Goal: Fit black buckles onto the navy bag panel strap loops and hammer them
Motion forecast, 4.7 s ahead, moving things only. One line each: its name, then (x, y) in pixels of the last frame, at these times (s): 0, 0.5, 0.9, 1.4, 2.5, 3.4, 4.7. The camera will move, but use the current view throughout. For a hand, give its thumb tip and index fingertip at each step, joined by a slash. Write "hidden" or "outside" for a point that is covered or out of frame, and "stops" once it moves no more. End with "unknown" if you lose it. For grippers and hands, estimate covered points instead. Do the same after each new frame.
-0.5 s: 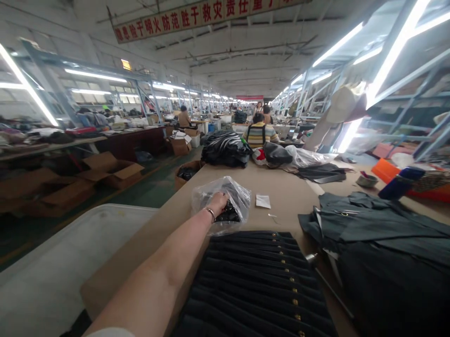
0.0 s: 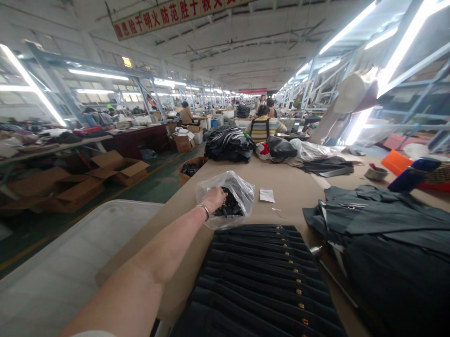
handful of black pull tabs with metal clasps: (223, 198) (225, 204) (255, 224) (263, 223) (261, 228) (261, 226) (261, 231)
left hand: (227, 193)/(223, 192) (232, 198)/(231, 201) (260, 211)/(260, 215) (272, 214)/(271, 217) (272, 218)/(268, 221) (273, 218)/(272, 221) (271, 228)/(266, 230)

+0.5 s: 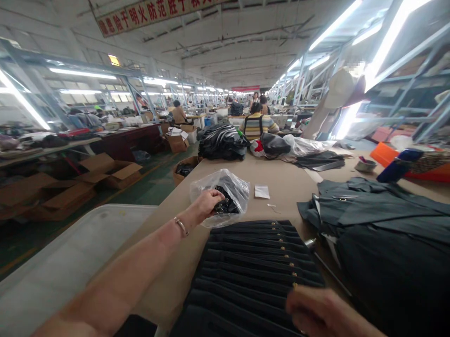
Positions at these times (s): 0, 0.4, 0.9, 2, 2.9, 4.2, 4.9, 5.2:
handful of black pull tabs with metal clasps: (219, 202) (249, 221) (257, 220) (257, 224) (256, 223) (256, 228) (268, 230) (268, 231)
left hand: (225, 196)/(225, 199) (254, 208)/(254, 211) (266, 210)/(265, 213) (267, 214)/(263, 217) (267, 213)/(266, 216) (266, 224)/(261, 226) (277, 217)/(274, 223) (275, 226)/(273, 229)
right hand: (293, 313)/(291, 321) (257, 212)/(260, 216) (268, 207)/(269, 210) (276, 223)/(268, 220) (273, 216)/(277, 219) (279, 225)/(277, 227) (279, 218)/(281, 220) (278, 228)/(278, 228)

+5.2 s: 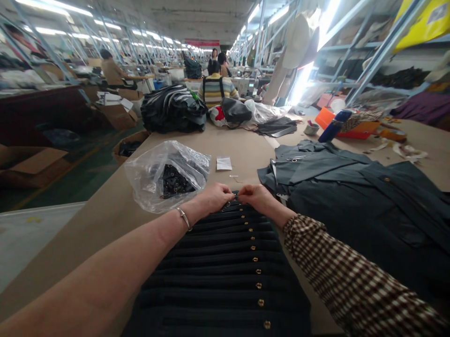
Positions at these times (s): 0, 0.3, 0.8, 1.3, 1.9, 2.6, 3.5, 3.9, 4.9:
handful of black pull tabs with metal clasps: (228, 203) (228, 204) (226, 208) (223, 202) (227, 212) (230, 210) (226, 205) (227, 213) (233, 216)
left hand: (235, 197)/(233, 200) (234, 203)/(234, 205) (233, 204)/(232, 208) (230, 200)/(229, 203) (238, 198)/(235, 203) (236, 206)/(235, 209) (233, 196)/(231, 202) (236, 196)/(235, 204) (237, 216)/(237, 220)
right hand: (237, 197)/(237, 198) (243, 202)/(239, 202) (245, 204)/(240, 205) (244, 199)/(240, 199) (235, 198)/(239, 198) (247, 208)/(242, 208) (236, 203)/(236, 205) (233, 206)/(237, 207) (250, 216)/(243, 218)

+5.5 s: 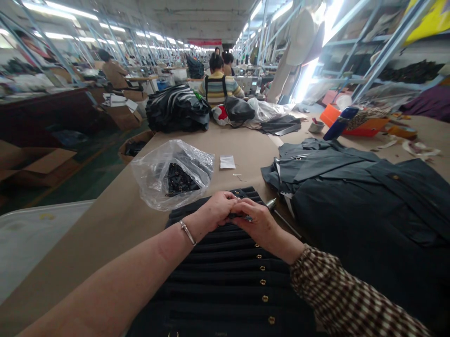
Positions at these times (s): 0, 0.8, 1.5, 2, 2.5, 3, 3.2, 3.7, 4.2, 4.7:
handful of black pull tabs with metal clasps: (231, 216) (239, 217) (239, 218) (239, 220) (234, 220) (238, 222) (238, 230) (240, 227) stops
left hand: (242, 202)/(240, 205) (248, 215)/(247, 218) (246, 214)/(244, 218) (245, 215)/(243, 220) (237, 215)/(237, 219) (252, 201)/(249, 210) (247, 209)/(248, 215) (255, 209)/(250, 215) (249, 225)/(247, 229) (248, 225)/(248, 229)
right hand: (236, 217)/(229, 214) (251, 219)/(251, 218) (257, 219)/(253, 221) (258, 221)/(252, 223) (256, 221)/(254, 223) (244, 223)/(242, 215) (235, 232)/(236, 228) (253, 204)/(257, 208) (258, 224)/(253, 226) (258, 229)/(256, 231)

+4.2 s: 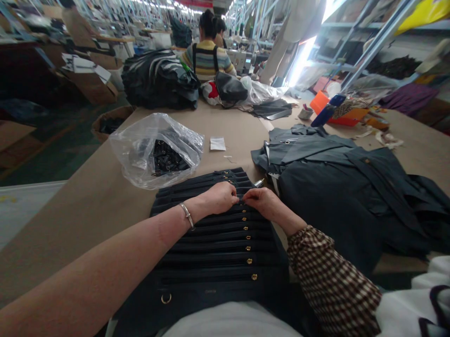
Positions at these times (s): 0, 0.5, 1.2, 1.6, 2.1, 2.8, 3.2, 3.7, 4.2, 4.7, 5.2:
handful of black pull tabs with metal clasps: (230, 201) (231, 201) (227, 199) (229, 203) (232, 203) (233, 208) (233, 208) (231, 208) (231, 204) (232, 210) (233, 209)
left hand: (238, 201)/(236, 205) (237, 201)/(237, 205) (238, 186)/(236, 194) (239, 182)/(238, 193) (242, 190)/(240, 194) (241, 205)/(238, 213) (241, 204)/(237, 211) (238, 204)/(234, 209) (243, 184)/(242, 194) (244, 182)/(243, 199) (247, 205)/(244, 206)
right hand: (247, 201)/(242, 203) (246, 206)/(244, 207) (243, 195)/(241, 196) (230, 208)/(229, 204) (246, 197)/(242, 196) (249, 210)/(244, 212) (250, 211)/(244, 212) (249, 208)/(244, 210) (239, 201)/(236, 194) (234, 199)/(233, 200) (245, 206)/(245, 211)

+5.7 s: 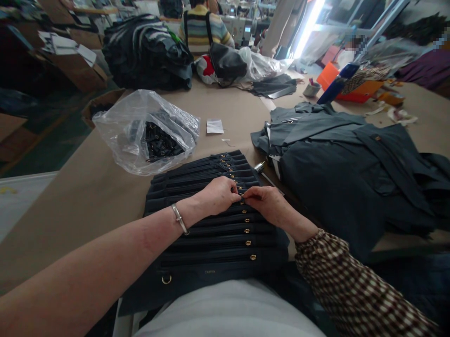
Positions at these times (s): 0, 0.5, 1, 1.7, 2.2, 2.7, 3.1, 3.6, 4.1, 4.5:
handful of black pull tabs with metal clasps: (232, 196) (232, 197) (225, 196) (231, 197) (236, 207) (235, 211) (230, 211) (228, 196) (232, 213) (237, 219)
left hand: (239, 198)/(236, 201) (237, 199)/(236, 202) (236, 182)/(234, 189) (242, 197)/(239, 201) (243, 207)/(239, 212) (242, 208)/(236, 212) (236, 208)/(231, 213) (237, 174)/(239, 180) (247, 190)/(242, 201) (245, 216)/(240, 224)
right hand: (247, 200)/(242, 200) (249, 201)/(243, 203) (237, 200)/(230, 197) (247, 196)/(244, 197) (253, 210)/(246, 213) (252, 210)/(247, 214) (251, 210)/(248, 214) (231, 204)/(226, 197) (247, 196)/(248, 201) (255, 216)/(247, 216)

